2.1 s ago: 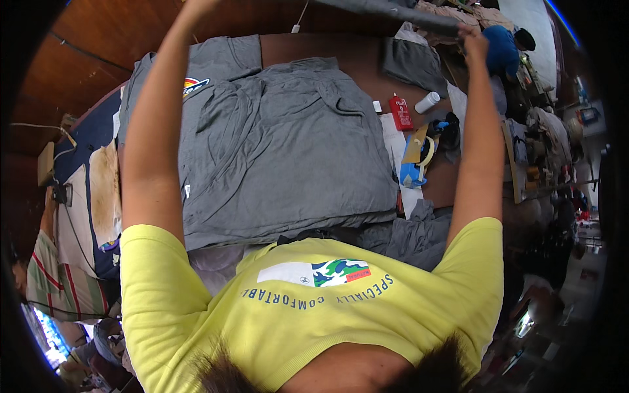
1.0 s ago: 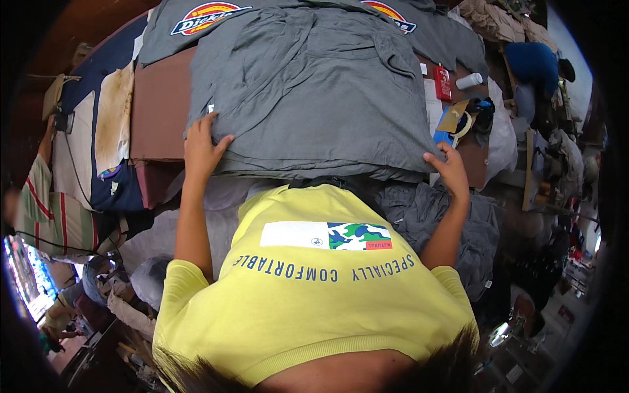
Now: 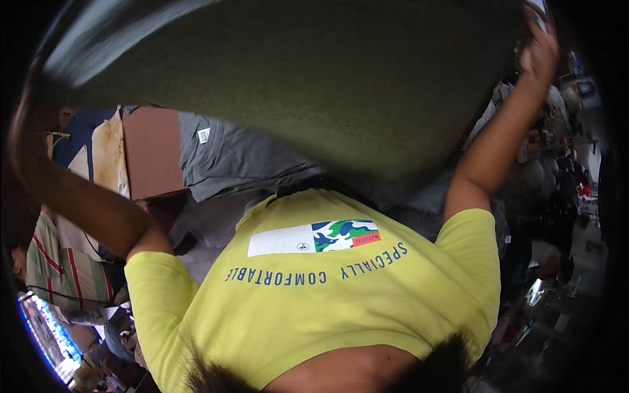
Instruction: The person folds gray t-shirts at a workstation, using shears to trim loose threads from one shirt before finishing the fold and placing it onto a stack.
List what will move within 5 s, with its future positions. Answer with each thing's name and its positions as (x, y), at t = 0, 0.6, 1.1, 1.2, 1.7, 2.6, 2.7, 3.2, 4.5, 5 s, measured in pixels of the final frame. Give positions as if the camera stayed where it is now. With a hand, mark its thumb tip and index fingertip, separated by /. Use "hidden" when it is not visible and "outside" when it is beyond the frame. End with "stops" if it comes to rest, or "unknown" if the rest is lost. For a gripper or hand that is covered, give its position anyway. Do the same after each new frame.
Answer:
gray t-shirt with white tag: (295, 69) (289, 92) (296, 91) (296, 95) (273, 106) (280, 115) (280, 115) (280, 115) (259, 116) (252, 115)
left hand: (61, 51)/(62, 42) (207, 104)/(201, 87) (225, 79)/(228, 51) (216, 85)/(219, 69) (175, 161)/(178, 148) (298, 170)/(290, 139) (291, 171)/(275, 138) unknown
right hand: (518, 9)/(524, 2) (367, 92)/(364, 75) (377, 119)/(374, 108) (386, 120)/(382, 111) (393, 121)/(384, 108) (338, 153)/(339, 128) (338, 152)/(341, 127) unknown

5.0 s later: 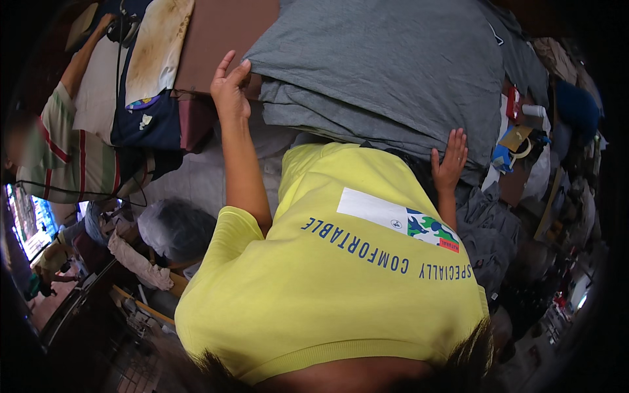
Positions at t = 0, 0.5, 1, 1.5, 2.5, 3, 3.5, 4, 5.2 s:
gray t-shirt with white tag: (383, 69) (394, 68) (416, 77) (413, 71) (419, 59) (409, 53) (413, 50) (412, 53) (410, 47)
black-handled shears: hidden hidden hidden hidden hidden hidden (441, 130) (426, 109) (425, 102)
left hand: (249, 64)/(234, 53) (256, 69)/(242, 60) (259, 68)/(253, 58) (363, 100)/(363, 94) outside (389, 78)/(378, 68) (403, 91)/(398, 78) (405, 87)/(405, 75) (407, 85)/(406, 74)

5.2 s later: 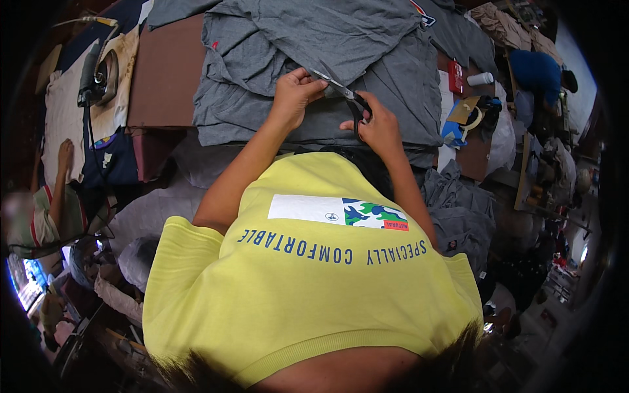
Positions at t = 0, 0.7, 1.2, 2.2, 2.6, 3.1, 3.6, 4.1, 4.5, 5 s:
gray t-shirt with white tag: (319, 44) (317, 46) (334, 58) (320, 58) (322, 61) (331, 58) (339, 63) (344, 58) (338, 61) (333, 55)
black-handled shears: (349, 94) (358, 64) (488, 149) (431, 82) (430, 89) (436, 91) (444, 106) (458, 111) (452, 102) (465, 69)
left hand: (325, 81)/(323, 72) (345, 85)/(345, 82) (225, 111)/(216, 97) (313, 120)/(311, 85) (270, 112)/(254, 81) (353, 129)/(359, 96) (386, 150)/(401, 124) (384, 147)/(399, 125) (393, 142)/(412, 126) (357, 97)/(362, 85)
right hand: (342, 125)/(360, 98) (345, 89)/(364, 69) (472, 152)/(482, 141) (423, 99)/(435, 90) (424, 101)/(435, 90) (426, 99)/(436, 91) (433, 105)/(441, 99) (446, 118)/(456, 113) (434, 110)/(448, 107) (449, 81)/(465, 72)

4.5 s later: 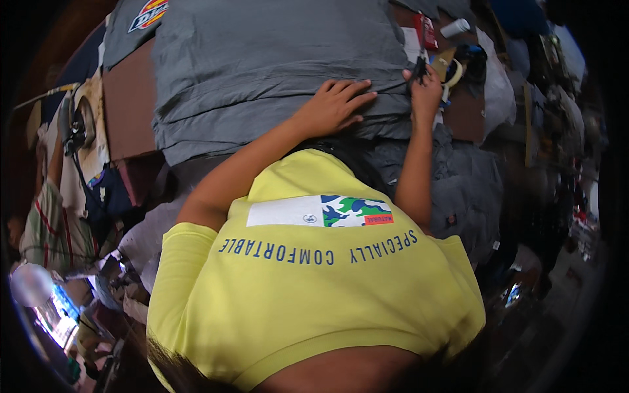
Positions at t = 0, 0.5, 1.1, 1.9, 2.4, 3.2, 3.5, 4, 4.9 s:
gray t-shirt with white tag: (280, 47) (269, 44) (247, 56) (267, 50) (267, 49) (264, 47) (263, 46) (264, 44) (263, 40)
black-handled shears: (423, 59) (422, 17) (237, 17) (313, 96) (318, 100) (316, 96) (309, 85) (310, 86) (300, 74)
left hand: (359, 118)/(375, 95) (305, 79)/(308, 65) (286, 94)/(288, 97) (282, 85)/(283, 77) (281, 82)/(281, 76) (275, 75)/(273, 67) (275, 75)/(271, 68) (270, 71)/(268, 63) (267, 68)/(263, 56)
right hand: (402, 72)/(420, 65) (407, 35)/(424, 20) (237, 37)/(240, 9) (311, 128)/(328, 100) (316, 130)/(332, 107) (313, 124)/(328, 100) (299, 122)/(322, 87) (304, 120)/(324, 88) (294, 110)/(316, 76)

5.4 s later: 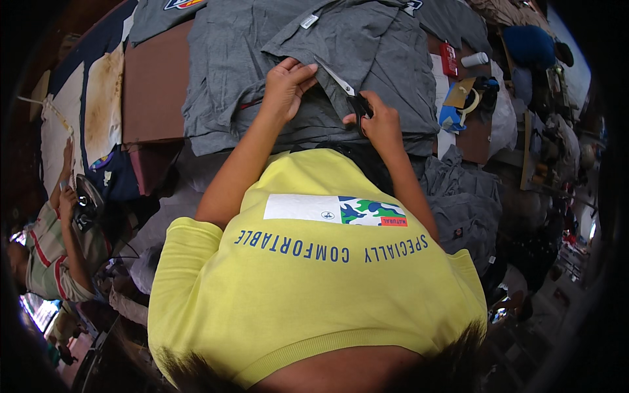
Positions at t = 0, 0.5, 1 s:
black-handled shears: (352, 93) (346, 83) (336, 74)
right hand: (345, 118)/(362, 96) (339, 112)/(357, 87) (332, 105)/(351, 78)

